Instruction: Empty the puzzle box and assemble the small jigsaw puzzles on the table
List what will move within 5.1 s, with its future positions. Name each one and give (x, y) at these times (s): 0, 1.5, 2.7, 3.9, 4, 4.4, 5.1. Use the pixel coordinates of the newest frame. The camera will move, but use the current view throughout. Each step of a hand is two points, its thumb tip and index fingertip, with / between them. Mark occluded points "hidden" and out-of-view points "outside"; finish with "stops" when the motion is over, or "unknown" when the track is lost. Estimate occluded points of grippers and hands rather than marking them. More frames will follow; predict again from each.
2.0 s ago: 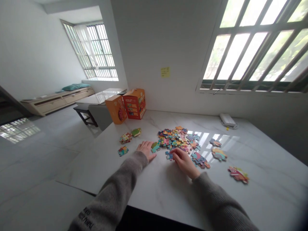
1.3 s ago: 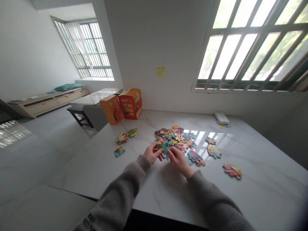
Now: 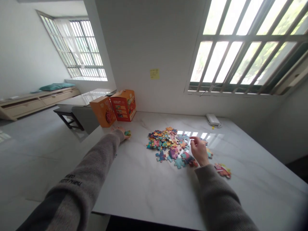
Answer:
orange and blue puzzle piece: hidden (169, 147) (179, 144) (202, 142) stops
left hand: (129, 137)/(124, 135) (168, 151)/(167, 143) (163, 146)/(163, 144) (162, 146)/(163, 146) (162, 147)/(163, 147) (163, 147)/(163, 146) (165, 148)/(160, 148)
right hand: (192, 141)/(189, 139) (172, 146)/(176, 150) (179, 149)/(180, 142) (194, 140)/(193, 139) (180, 144)/(180, 141) (172, 145)/(174, 148) (173, 146)/(171, 143)

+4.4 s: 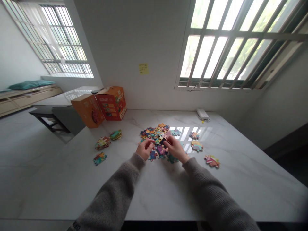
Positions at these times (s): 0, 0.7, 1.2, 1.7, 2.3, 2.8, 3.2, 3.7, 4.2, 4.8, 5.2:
dark navy puzzle piece: (163, 141) (159, 143) (158, 146) (136, 138) (121, 151) (97, 158) stops
blue and purple puzzle piece: (153, 155) (153, 155) (153, 155) (153, 155) (153, 155) (153, 155) (152, 154) (153, 151) (151, 148) (196, 135) (195, 136)
left hand: (155, 144)/(155, 143) (157, 145)/(152, 146) (158, 151)/(157, 142) (135, 142)/(132, 135) (121, 156)/(118, 151) (95, 162)/(92, 158) (149, 160)/(149, 153) (152, 150)/(150, 147) (151, 147)/(149, 145) (154, 151)/(154, 148) (154, 152)/(155, 149)
right hand: (164, 142)/(166, 144) (164, 142)/(163, 139) (161, 145)/(160, 142) (161, 147)/(158, 145) (160, 150)/(157, 149) (160, 150)/(157, 150) (158, 152)/(155, 152) (156, 151)/(154, 151) (157, 155)/(155, 149) (196, 134)/(198, 132) (187, 135)/(185, 133)

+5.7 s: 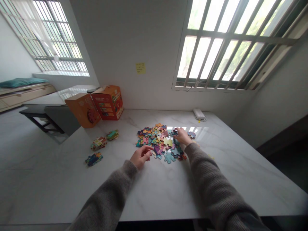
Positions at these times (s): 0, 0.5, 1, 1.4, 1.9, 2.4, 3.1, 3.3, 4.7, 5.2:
teal patterned puzzle piece: (175, 133) (155, 147) (121, 152) (92, 159) stops
red patterned puzzle piece: hidden hidden hidden hidden hidden (142, 143) (152, 147) (155, 148) (156, 147) (153, 146)
left hand: (151, 153)/(152, 150) (154, 156)/(150, 140) (124, 157)/(121, 148) (91, 161)/(88, 156) (135, 151)/(136, 146) (144, 146)/(143, 143) (155, 155)/(155, 143) (153, 154)/(155, 144) (156, 150)/(152, 148) (157, 152)/(151, 143)
right hand: (174, 135)/(175, 130) (156, 146)/(157, 143) (152, 152)/(151, 147) (153, 153)/(151, 147) (155, 151)/(153, 147) (157, 150)/(154, 145) (159, 147)/(159, 145) (162, 144)/(164, 145) (161, 143)/(161, 149) (160, 144)/(161, 150)

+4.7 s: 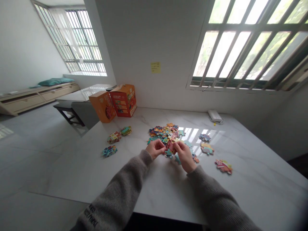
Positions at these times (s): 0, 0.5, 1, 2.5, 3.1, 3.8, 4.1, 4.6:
red patterned puzzle piece: (170, 146) (167, 145) (168, 146) (115, 137) stops
left hand: (168, 149)/(164, 147) (169, 151)/(164, 142) (165, 152)/(166, 141) (115, 143)/(119, 135) (130, 136)/(131, 129) (165, 150)/(165, 149) (164, 147)/(166, 149) (169, 153)/(167, 140)
right hand: (174, 143)/(173, 149) (172, 144)/(173, 150) (174, 143)/(173, 148) (170, 148)/(168, 148) (173, 146)/(171, 145) (170, 150)/(169, 150) (173, 145)/(170, 141) (174, 144)/(175, 144)

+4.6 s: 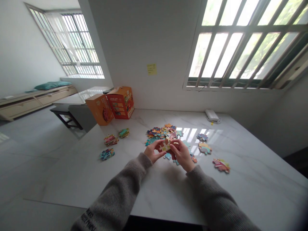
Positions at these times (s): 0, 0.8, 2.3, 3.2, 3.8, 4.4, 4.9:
cream and orange puzzle piece: (165, 146) (160, 154) (157, 152) (164, 151) (164, 148) (109, 135) (110, 139)
olive and red puzzle piece: hidden (168, 146) (110, 138) (110, 138) (110, 138) hidden hidden
left hand: (166, 153)/(164, 141) (164, 154)/(163, 138) (152, 151)/(153, 147) (161, 148)/(157, 147) (162, 152)/(158, 141) (112, 137)/(108, 133) (113, 140)/(107, 134)
right hand: (171, 145)/(172, 145) (173, 143)/(172, 144) (162, 157)/(160, 153) (168, 145)/(167, 145) (168, 145)/(169, 150) (166, 150)/(163, 149) (165, 147)/(163, 147)

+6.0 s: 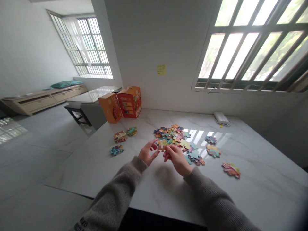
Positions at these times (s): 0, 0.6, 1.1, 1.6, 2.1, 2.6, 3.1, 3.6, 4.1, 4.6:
yellow puzzle piece: (162, 145) (164, 149) (162, 152) (158, 161) (116, 134) (119, 135) stops
pale pink puzzle piece: hidden hidden hidden hidden hidden hidden (162, 143) (167, 145) (170, 140) (167, 146)
left hand: (159, 152)/(157, 139) (162, 157)/(159, 148) (160, 151)/(158, 152) (160, 167)/(161, 155) (119, 135)/(114, 132) (129, 137)/(128, 132) (163, 148)/(161, 143) (166, 142)/(165, 145) (165, 141)/(164, 137) (165, 141)/(164, 141)
right hand: (167, 144)/(166, 151) (168, 145)/(169, 151) (167, 147)/(168, 153) (161, 151)/(164, 159) (164, 151)/(162, 151) (170, 146)/(168, 145) (171, 146)/(168, 145) (171, 145)/(171, 151) (176, 141)/(176, 149) (171, 145)/(172, 149)

